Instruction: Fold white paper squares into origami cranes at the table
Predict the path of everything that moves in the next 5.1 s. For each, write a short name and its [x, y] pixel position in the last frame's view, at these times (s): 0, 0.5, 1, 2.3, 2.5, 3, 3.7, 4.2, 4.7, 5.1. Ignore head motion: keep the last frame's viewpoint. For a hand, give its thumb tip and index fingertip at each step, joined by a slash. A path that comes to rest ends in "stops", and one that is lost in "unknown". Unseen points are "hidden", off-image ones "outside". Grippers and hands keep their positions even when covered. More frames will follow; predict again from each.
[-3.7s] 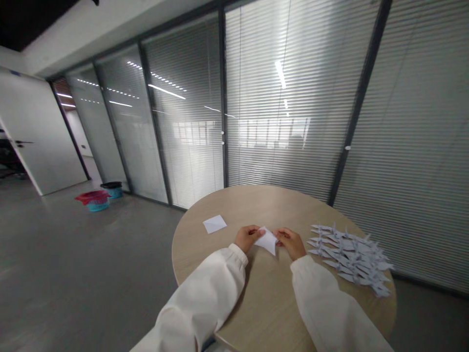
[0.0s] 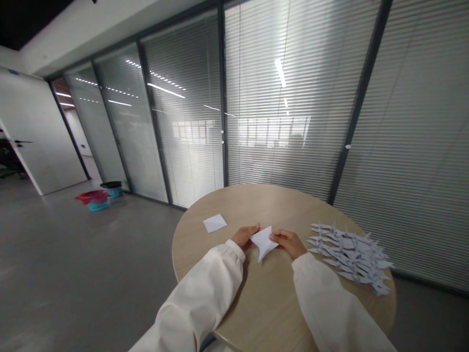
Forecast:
partly folded white origami paper: [264, 242] [265, 242] [267, 248] [268, 228] [268, 228] [268, 228] [268, 229] [269, 226] [266, 224] [268, 230]
left hand: [261, 225]/[265, 232] [263, 232]/[264, 233] [267, 239]/[265, 241] [264, 230]/[264, 226] [262, 229]/[263, 226] [260, 229]/[263, 226] [261, 230]/[263, 223] [266, 234]/[265, 222] [261, 226]/[262, 224] [262, 229]/[262, 226]
right hand: [272, 237]/[270, 237] [273, 236]/[272, 236] [270, 238]/[269, 239] [279, 227]/[278, 225] [280, 227]/[278, 225] [280, 227]/[278, 226] [276, 231]/[275, 226] [278, 229]/[279, 226] [277, 226]/[275, 228] [276, 228]/[275, 228]

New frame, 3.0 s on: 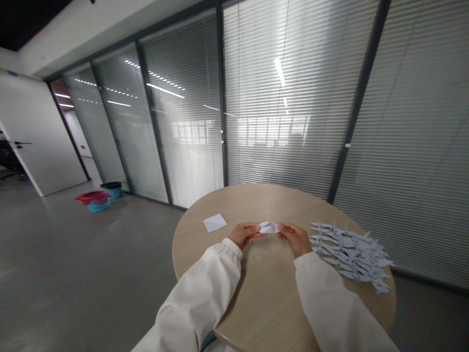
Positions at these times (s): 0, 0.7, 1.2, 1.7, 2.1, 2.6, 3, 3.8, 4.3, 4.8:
right hand: [280, 226]/[278, 225] [276, 231]/[275, 226] [278, 229]/[279, 226] [277, 226]/[275, 228] [276, 228]/[275, 227] [278, 229]/[274, 221] [274, 234]/[270, 229] [281, 226]/[277, 224] [279, 227]/[278, 223] [276, 229]/[276, 227]

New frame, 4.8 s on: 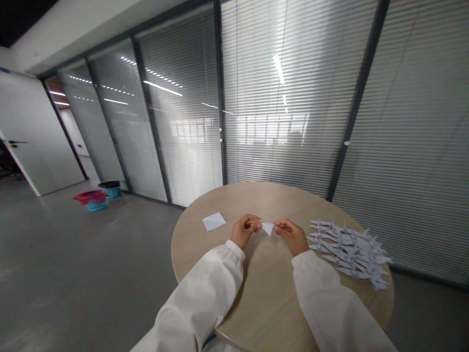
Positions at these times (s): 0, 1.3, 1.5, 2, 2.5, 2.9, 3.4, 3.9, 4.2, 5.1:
partly folded white origami paper: [268, 228] [270, 224] [268, 226] [265, 224] [265, 225] [265, 224] [264, 228] [267, 239] [267, 231] [268, 227]
left hand: [262, 225]/[259, 220] [259, 223]/[259, 220] [263, 227]/[261, 221] [258, 223]/[257, 220] [258, 223]/[257, 220] [257, 223]/[258, 220] [256, 221]/[258, 219] [262, 226]/[266, 228] [258, 222]/[260, 216] [261, 227]/[260, 220]

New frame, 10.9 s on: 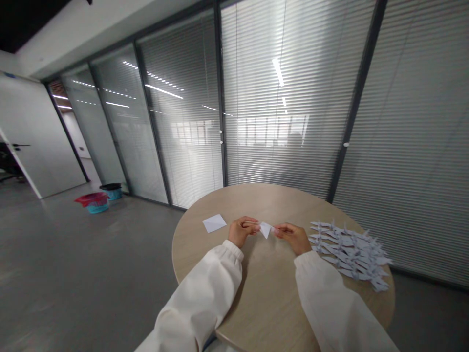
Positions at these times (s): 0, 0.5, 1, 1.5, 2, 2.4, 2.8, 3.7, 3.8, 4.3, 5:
partly folded white origami paper: [265, 230] [266, 225] [266, 223] [265, 228] [267, 240] [267, 238] [264, 235] [265, 234] [265, 234] [270, 226] [267, 225]
left hand: [260, 227]/[257, 222] [256, 223]/[253, 219] [260, 228]/[258, 217] [262, 228]/[260, 221] [266, 236]/[264, 224] [265, 239]/[261, 222] [261, 236]/[260, 220] [259, 228]/[261, 225] [259, 228]/[261, 225] [260, 226]/[260, 215] [264, 229]/[265, 222]
right hand: [275, 231]/[274, 228] [279, 229]/[279, 225] [279, 229]/[278, 226] [275, 232]/[272, 230] [272, 237]/[271, 229] [271, 235]/[271, 229] [270, 235]/[269, 227] [276, 232]/[273, 228] [276, 233]/[275, 227] [281, 227]/[281, 219] [275, 229]/[274, 222]

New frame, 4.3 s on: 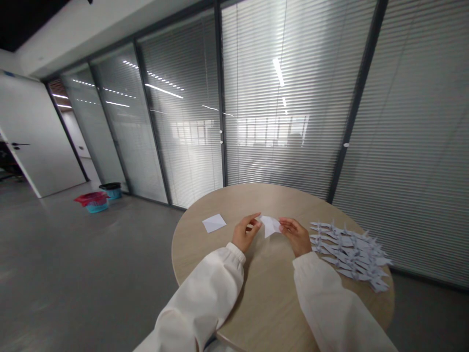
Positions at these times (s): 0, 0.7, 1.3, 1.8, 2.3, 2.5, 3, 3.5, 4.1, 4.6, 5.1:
partly folded white origami paper: [270, 226] [267, 226] [268, 229] [266, 232] [267, 234] [266, 235] [265, 236] [265, 237] [270, 233] [267, 227] [269, 228]
left hand: [260, 226]/[260, 215] [264, 230]/[265, 223] [264, 229]/[266, 225] [263, 229]/[264, 225] [265, 232]/[265, 227] [265, 231]/[265, 228] [265, 231]/[266, 230] [264, 231]/[264, 229] [268, 236]/[271, 229] [264, 229]/[264, 232] [266, 233]/[263, 224]
right hand: [281, 227]/[281, 220] [275, 230]/[274, 223] [275, 229]/[273, 226] [274, 230]/[272, 228] [272, 231]/[271, 230] [272, 231]/[270, 230] [268, 234]/[268, 233] [269, 235]/[270, 239] [276, 230]/[276, 237] [275, 229]/[272, 228] [274, 230]/[274, 229]

